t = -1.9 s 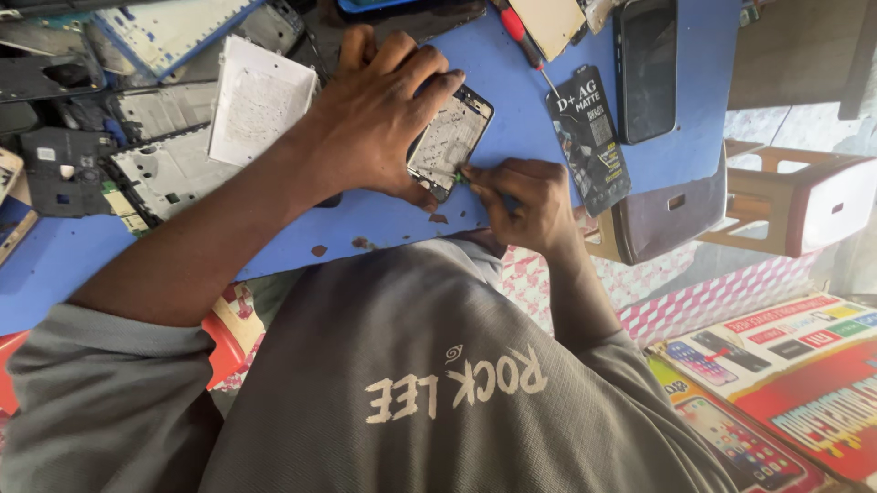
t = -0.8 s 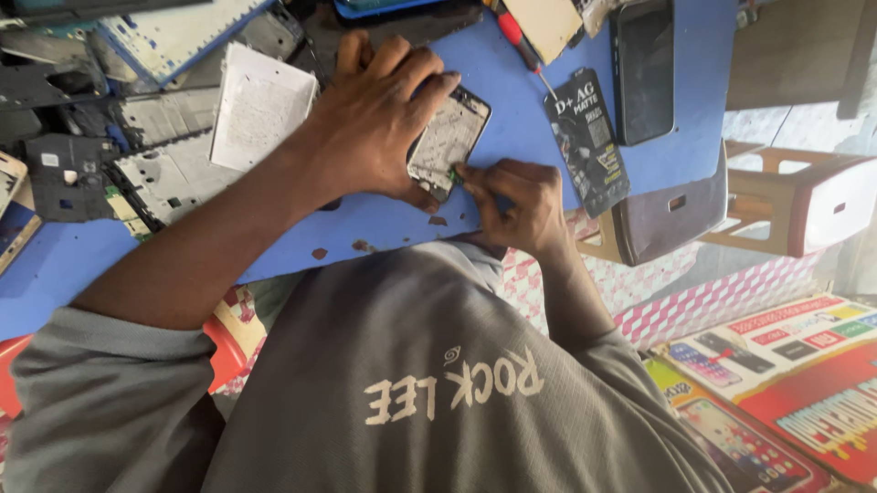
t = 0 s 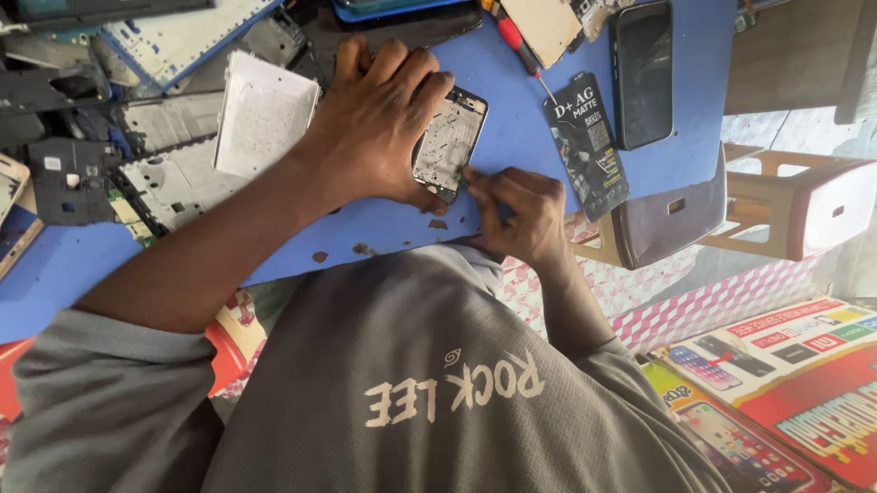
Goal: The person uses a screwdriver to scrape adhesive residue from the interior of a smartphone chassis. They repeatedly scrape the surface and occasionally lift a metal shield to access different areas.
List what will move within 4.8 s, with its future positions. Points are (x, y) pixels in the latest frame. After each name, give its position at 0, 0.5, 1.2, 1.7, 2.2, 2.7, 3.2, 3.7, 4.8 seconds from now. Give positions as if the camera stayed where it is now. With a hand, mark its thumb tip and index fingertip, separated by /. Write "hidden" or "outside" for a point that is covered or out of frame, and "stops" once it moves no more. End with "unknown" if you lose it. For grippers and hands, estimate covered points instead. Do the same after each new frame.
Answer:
green-handled screwdriver: (463, 177) (471, 171) (457, 194) (480, 171) (489, 163) (481, 157) stops
left hand: (436, 215)/(441, 77) (442, 208)/(428, 78) (441, 211)/(420, 82) (442, 208)/(421, 78) (440, 210)/(430, 68) (434, 213)/(445, 71) (436, 217)/(451, 74) stops
right hand: (481, 184)/(468, 171) (484, 185)/(472, 170) (481, 191)/(468, 176) (486, 189)/(473, 174) (503, 167)/(492, 160) (504, 155)/(493, 153) (502, 148)/(500, 149) (505, 148)/(491, 150) (502, 159)/(488, 152)

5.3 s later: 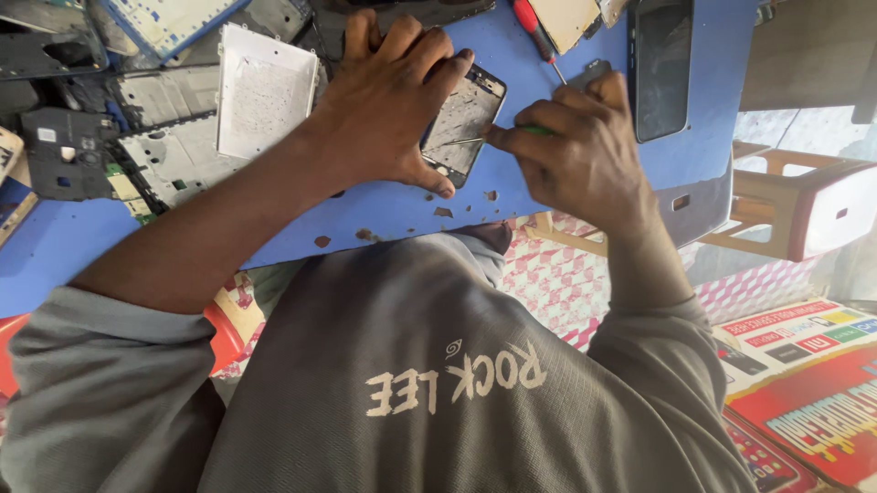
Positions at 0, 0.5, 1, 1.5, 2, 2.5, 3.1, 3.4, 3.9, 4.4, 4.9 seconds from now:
green-handled screwdriver: (492, 137) (489, 136) (491, 136) (492, 135) (498, 132) (491, 135) (495, 129) (495, 129) (481, 141) (488, 136) (509, 111)
right hand: (509, 138)/(494, 140) (508, 135)/(499, 134) (516, 131)/(497, 139) (519, 140)/(496, 142) (517, 135)/(502, 137) (525, 143)/(497, 144) (521, 129)/(505, 135) (517, 130)/(499, 136) (508, 137)/(493, 138) (511, 137)/(495, 144) (523, 119)/(520, 126)

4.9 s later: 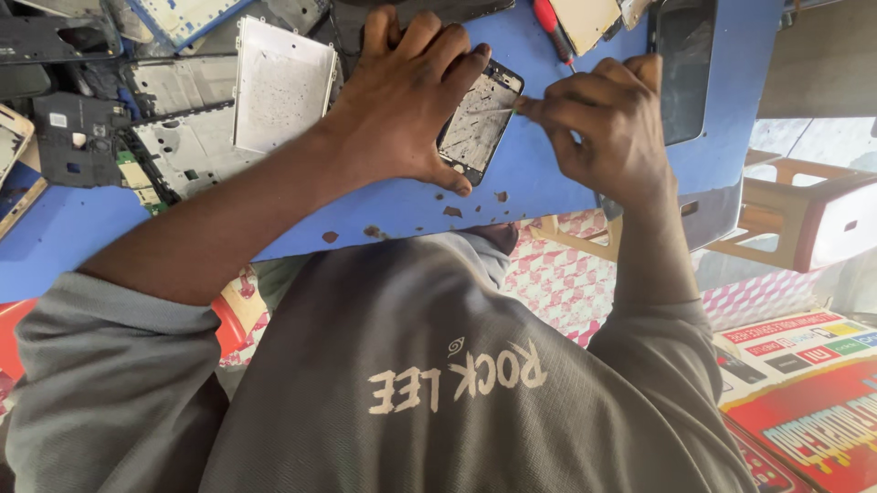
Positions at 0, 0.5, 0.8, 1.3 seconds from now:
green-handled screwdriver: (519, 108) (509, 111) (492, 130) (502, 119)
left hand: (456, 193)/(473, 52) (468, 203)/(491, 42) (455, 193)/(475, 49) (457, 194)/(472, 54)
right hand: (534, 117)/(530, 124) (526, 126)/(514, 125) (527, 124)/(508, 112) (520, 137)/(507, 129)

